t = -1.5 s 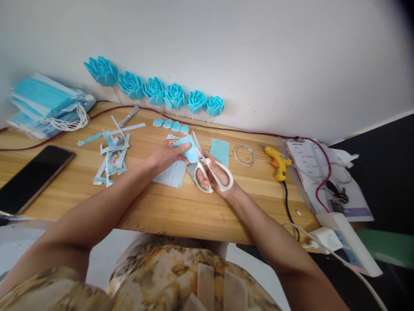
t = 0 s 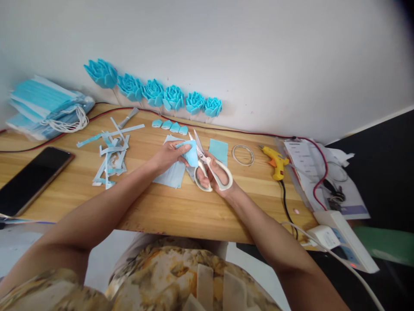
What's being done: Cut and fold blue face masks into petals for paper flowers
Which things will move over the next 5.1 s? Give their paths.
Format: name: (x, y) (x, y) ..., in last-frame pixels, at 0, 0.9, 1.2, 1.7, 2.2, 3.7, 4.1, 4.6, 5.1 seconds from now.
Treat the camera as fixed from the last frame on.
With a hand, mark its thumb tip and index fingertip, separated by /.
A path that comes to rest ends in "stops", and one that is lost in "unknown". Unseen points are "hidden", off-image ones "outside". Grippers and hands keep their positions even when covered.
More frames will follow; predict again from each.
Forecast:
white-handled scissors: (206, 164) (216, 148) (240, 176) (254, 182) stops
blue and white cut mask piece: (190, 153) (184, 143) (187, 148) (200, 158) (198, 151) (194, 158) (195, 165) (200, 157) (195, 164)
left hand: (194, 147)/(194, 154) (187, 139)/(184, 144) (191, 142)/(187, 145) (209, 151)/(203, 152) (200, 152)/(188, 155) (193, 141)/(193, 155) (198, 159)/(191, 161) (193, 153)/(194, 147) (193, 154)/(195, 149)
right hand: (211, 158)/(194, 157) (212, 154)/(218, 137) (244, 185)/(242, 171) (207, 161)/(203, 157) (202, 145)/(209, 153) (207, 157)/(195, 162) (205, 152)/(200, 146) (208, 149)/(208, 150) (198, 158)/(200, 162)

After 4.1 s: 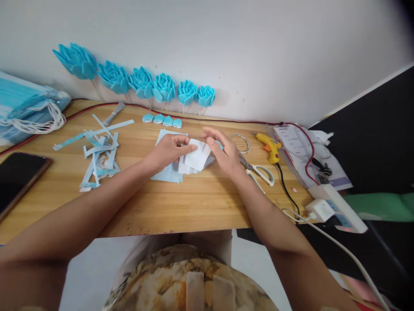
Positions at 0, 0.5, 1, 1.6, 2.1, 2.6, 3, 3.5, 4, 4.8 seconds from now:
blue and white cut mask piece: (197, 155) (201, 147) (197, 154) (195, 151) (198, 146) (195, 143) (193, 141) (197, 143) (198, 147) (199, 147)
left hand: (200, 148)/(192, 152) (193, 143)/(193, 137) (194, 144)/(195, 138) (195, 143)/(195, 148) (192, 139)/(191, 144) (192, 139)/(191, 143) (191, 138)/(190, 144) (193, 141)/(186, 152) (195, 145)/(187, 155) (189, 143)/(193, 145)
right hand: (206, 140)/(199, 135) (208, 138)/(207, 139) (200, 147)/(201, 152) (201, 142)/(201, 145) (197, 145)/(199, 141) (201, 141)/(205, 145) (205, 137)/(208, 137) (206, 137)/(210, 138) (207, 136)/(211, 137) (205, 138)/(204, 139)

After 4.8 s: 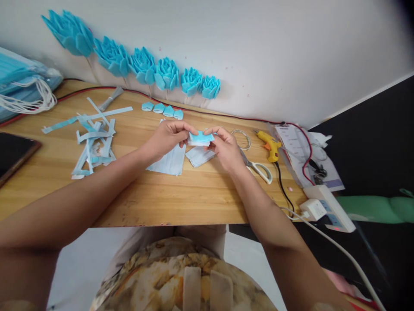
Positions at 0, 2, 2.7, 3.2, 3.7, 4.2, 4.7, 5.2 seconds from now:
blue and white cut mask piece: (201, 139) (209, 127) (196, 137) (200, 136) (194, 137) (195, 134) (182, 130) (176, 134)
blue and white cut mask piece: (199, 155) (199, 155) (199, 155) (199, 155) (199, 155) (199, 155) (199, 155) (203, 139)
left hand: (191, 135)/(195, 137) (189, 128)/(191, 136) (197, 135)/(195, 135) (189, 135)/(194, 136) (196, 139)/(192, 144) (199, 130)/(202, 128) (187, 125)/(190, 122) (191, 113)/(189, 121)
right hand: (207, 131)/(205, 132) (216, 124)/(213, 130) (200, 138)/(202, 136) (211, 127)/(202, 131) (199, 139)/(201, 144) (197, 140)/(198, 146) (199, 153)/(189, 148) (205, 136)/(209, 137)

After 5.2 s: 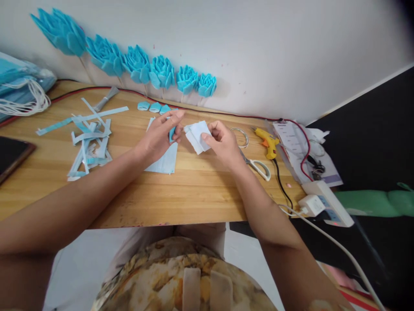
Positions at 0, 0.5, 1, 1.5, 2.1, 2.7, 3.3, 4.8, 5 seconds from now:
blue and white cut mask piece: (172, 133) (178, 131) (176, 130) (175, 126) (177, 131) (178, 133) (182, 138) (181, 137) (184, 142)
left hand: (186, 111)/(185, 119) (197, 135)/(192, 135) (185, 136)/(190, 136) (191, 126)/(192, 127) (195, 135)/(191, 134) (186, 137)/(191, 138) (200, 141)/(190, 150) (200, 143)/(194, 144) (199, 146)/(193, 150)
right hand: (201, 134)/(206, 135) (198, 134)/(198, 121) (206, 128)/(203, 127) (197, 135)/(201, 141) (199, 136)/(201, 133) (205, 128)/(198, 131) (198, 132)/(201, 139) (198, 135)/(201, 136) (201, 131)/(203, 141)

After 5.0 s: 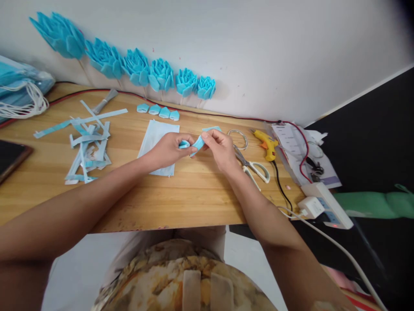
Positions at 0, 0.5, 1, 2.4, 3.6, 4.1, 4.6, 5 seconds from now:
blue and white cut mask piece: (184, 144) (181, 137) (183, 137) (188, 143) (196, 139) (195, 142) (194, 137) (195, 135)
blue and white cut mask piece: (198, 144) (202, 135) (202, 137) (191, 142) (199, 139) (197, 142) (195, 137) (196, 135)
left hand: (199, 149)/(193, 153) (200, 141)/(196, 139) (188, 136)/(190, 120) (192, 148)/(199, 121) (186, 139)/(193, 143) (195, 138)/(195, 142) (193, 136)/(188, 146) (199, 135)/(188, 146)
right hand: (201, 134)/(202, 144) (202, 132)/(204, 135) (204, 131)/(205, 138) (193, 143)/(194, 141) (210, 126)/(197, 134) (195, 141)/(195, 144) (207, 131)/(195, 137) (200, 137)/(195, 135)

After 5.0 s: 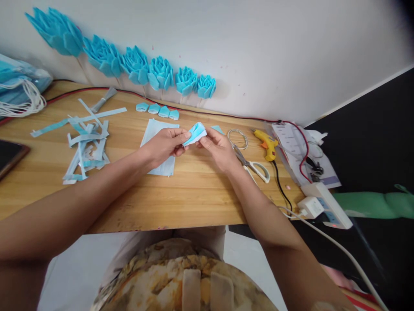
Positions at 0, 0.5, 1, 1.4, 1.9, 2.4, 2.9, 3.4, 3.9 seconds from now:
blue and white cut mask piece: (195, 134) (196, 140) (194, 133) (193, 136) (196, 136) (197, 138) (196, 143) (196, 138) (200, 142)
blue and white cut mask piece: (195, 134) (197, 140) (194, 133) (194, 136) (198, 136) (199, 138) (197, 143) (197, 137) (200, 142)
left hand: (199, 135)/(188, 145) (200, 139)/(193, 151) (194, 136)/(191, 133) (192, 137)/(193, 134) (185, 142)/(193, 142) (195, 137)/(195, 140) (194, 143)/(188, 151) (191, 142)/(191, 143) (197, 143)/(193, 149)
right hand: (200, 137)/(195, 135) (202, 133)/(199, 139) (198, 134)/(199, 136) (199, 135)/(198, 133) (205, 129)/(196, 129) (196, 139)/(194, 138) (198, 135)/(198, 142) (196, 135)/(195, 140) (203, 131)/(201, 145)

